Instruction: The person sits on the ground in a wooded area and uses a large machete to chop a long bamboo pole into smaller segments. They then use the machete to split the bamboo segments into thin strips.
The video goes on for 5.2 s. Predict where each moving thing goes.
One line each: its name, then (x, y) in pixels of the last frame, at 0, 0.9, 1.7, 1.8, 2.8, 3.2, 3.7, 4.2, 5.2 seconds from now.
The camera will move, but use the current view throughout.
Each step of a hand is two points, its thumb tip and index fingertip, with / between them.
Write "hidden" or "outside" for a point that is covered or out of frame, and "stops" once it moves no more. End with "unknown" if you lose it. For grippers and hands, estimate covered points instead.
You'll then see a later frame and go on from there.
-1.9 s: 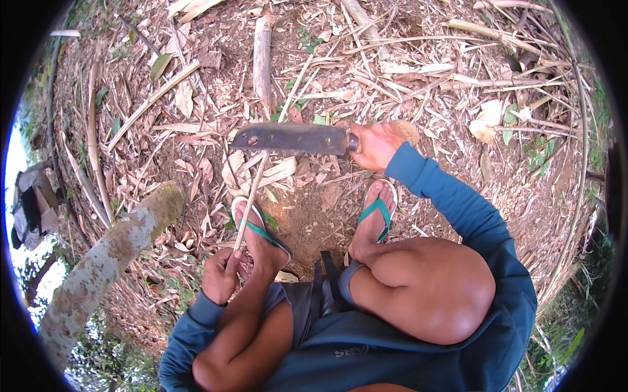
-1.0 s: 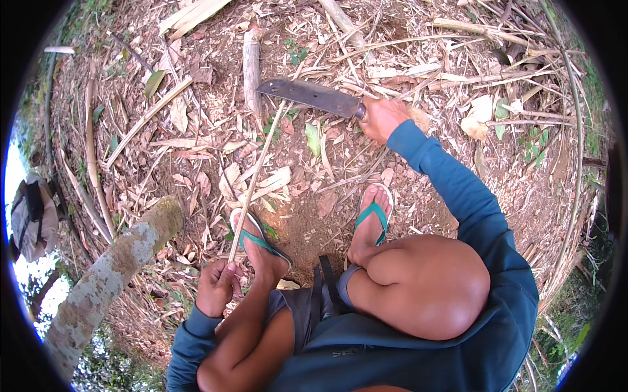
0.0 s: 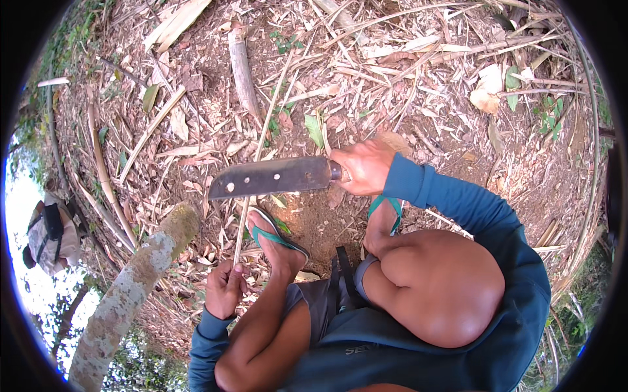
machete: (283, 175) (281, 178) (274, 190) (291, 121) (280, 173) (278, 177) (294, 172) (315, 92) (299, 152)
thin bamboo strip: (257, 156) (250, 159) (248, 165) (246, 167) (253, 151) (256, 154) (258, 151) (251, 189) (245, 189)
left hand: (237, 266)/(245, 278) (228, 266)/(233, 277) (226, 268)/(236, 278) (226, 270)/(237, 280) (222, 269)/(234, 283) (220, 269)/(231, 284) (219, 269)/(227, 287) (232, 270)/(241, 289) (229, 270)/(226, 280)
right hand: (347, 170)/(346, 157) (347, 159)/(347, 148) (345, 172)/(344, 160) (346, 155)/(346, 141) (350, 160)/(348, 148) (347, 169)/(349, 156) (353, 164)/(354, 151) (366, 130)/(373, 119) (363, 138)/(365, 126)

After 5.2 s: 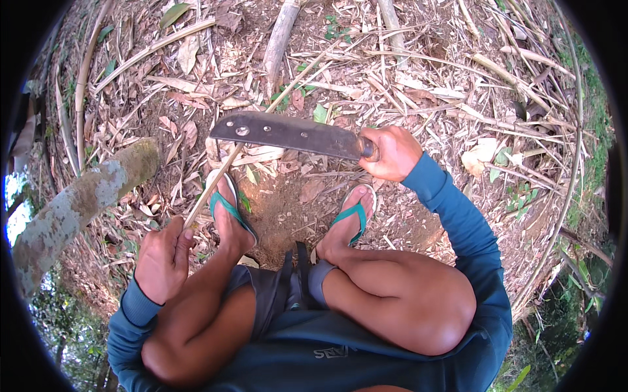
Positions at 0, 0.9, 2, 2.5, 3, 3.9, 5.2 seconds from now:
machete: (299, 135) (334, 84) (289, 122) (334, 84) (307, 110) (283, 154) (341, 86)
thin bamboo strip: (238, 148) (249, 132) (244, 133) (247, 132) (247, 126) (265, 122) (253, 137)
left hand: (188, 231)/(180, 242) (189, 229)/(178, 247) (182, 226)/(185, 250) (180, 230)/(184, 253) (177, 227)/(182, 250) (179, 224)/(179, 247) (196, 213)/(196, 234)
right hand: (366, 149)/(372, 139) (363, 138)/(368, 130) (348, 152)/(350, 142) (363, 135)/(368, 132) (351, 154)/(357, 147) (349, 160)/(353, 152) (359, 146)/(364, 143)

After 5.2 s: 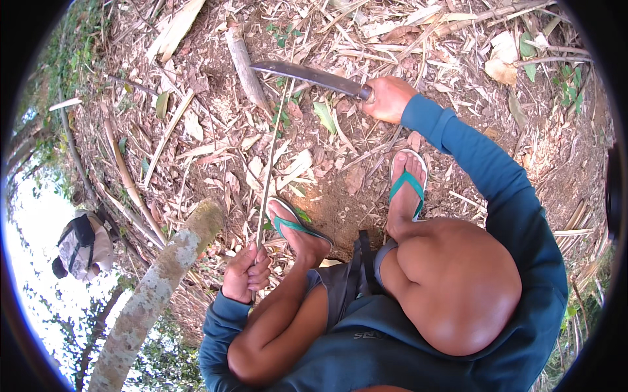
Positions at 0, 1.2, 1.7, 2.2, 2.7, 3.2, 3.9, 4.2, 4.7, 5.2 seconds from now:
machete: (317, 77) (318, 76) (307, 117) (315, 140) (321, 68) (316, 72) (301, 166) (310, 90) (297, 139) (300, 155)
thin bamboo strip: (270, 165) (275, 165) (271, 158) (274, 135) (265, 150) (268, 153) (271, 148) (270, 147) (262, 157) (266, 140)
left hand: (251, 245)/(257, 261) (256, 241)/(264, 258) (254, 238)/(261, 254) (247, 239)/(249, 251) (242, 238)/(244, 245) (255, 238)/(259, 244) (252, 232)/(267, 248) (250, 232)/(265, 250) (248, 234)/(258, 245) (246, 235)/(253, 242)
right hand: (368, 119)/(373, 114) (373, 103)/(377, 93) (370, 119)/(372, 110) (375, 117)/(374, 104) (372, 103)/(376, 91) (368, 102)/(371, 92) (367, 152)/(364, 139) (368, 118)/(367, 105) (361, 150)/(364, 136) (361, 142)/(364, 128)

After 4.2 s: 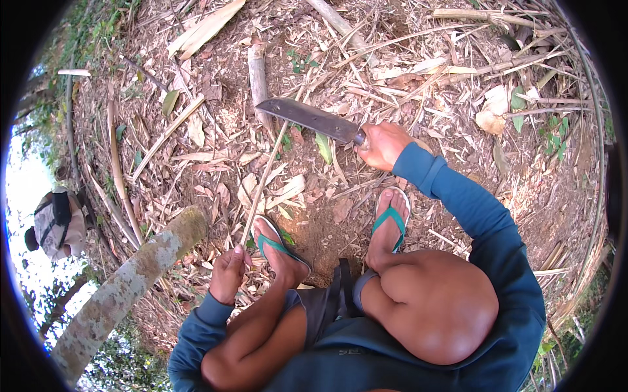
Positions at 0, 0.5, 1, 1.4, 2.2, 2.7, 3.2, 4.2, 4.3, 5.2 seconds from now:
machete: (316, 120) (297, 162) (296, 179) (298, 169) (290, 172) (295, 155) (292, 134) (284, 178) (288, 173) (297, 146)
thin bamboo strip: (269, 166) (259, 174) (266, 159) (260, 169) (253, 167) (249, 170) (248, 164) (259, 159) (261, 156) (259, 169)
left hand: (236, 244)/(249, 264) (234, 246)/(241, 258) (232, 246)/(236, 255) (231, 246)/(236, 254) (214, 242)/(211, 232) (213, 239)/(213, 231) (214, 241)/(212, 233) (219, 244)/(220, 246) (220, 244)/(221, 246) (230, 246)/(239, 251)
right hand: (364, 153)/(365, 141) (354, 181)/(358, 169) (355, 174)/(359, 162) (356, 177)/(359, 165) (350, 175)/(356, 168) (352, 172)/(356, 165) (337, 159)/(346, 153) (346, 178)/(347, 168) (349, 170)/(351, 162) (350, 171)/(353, 162)

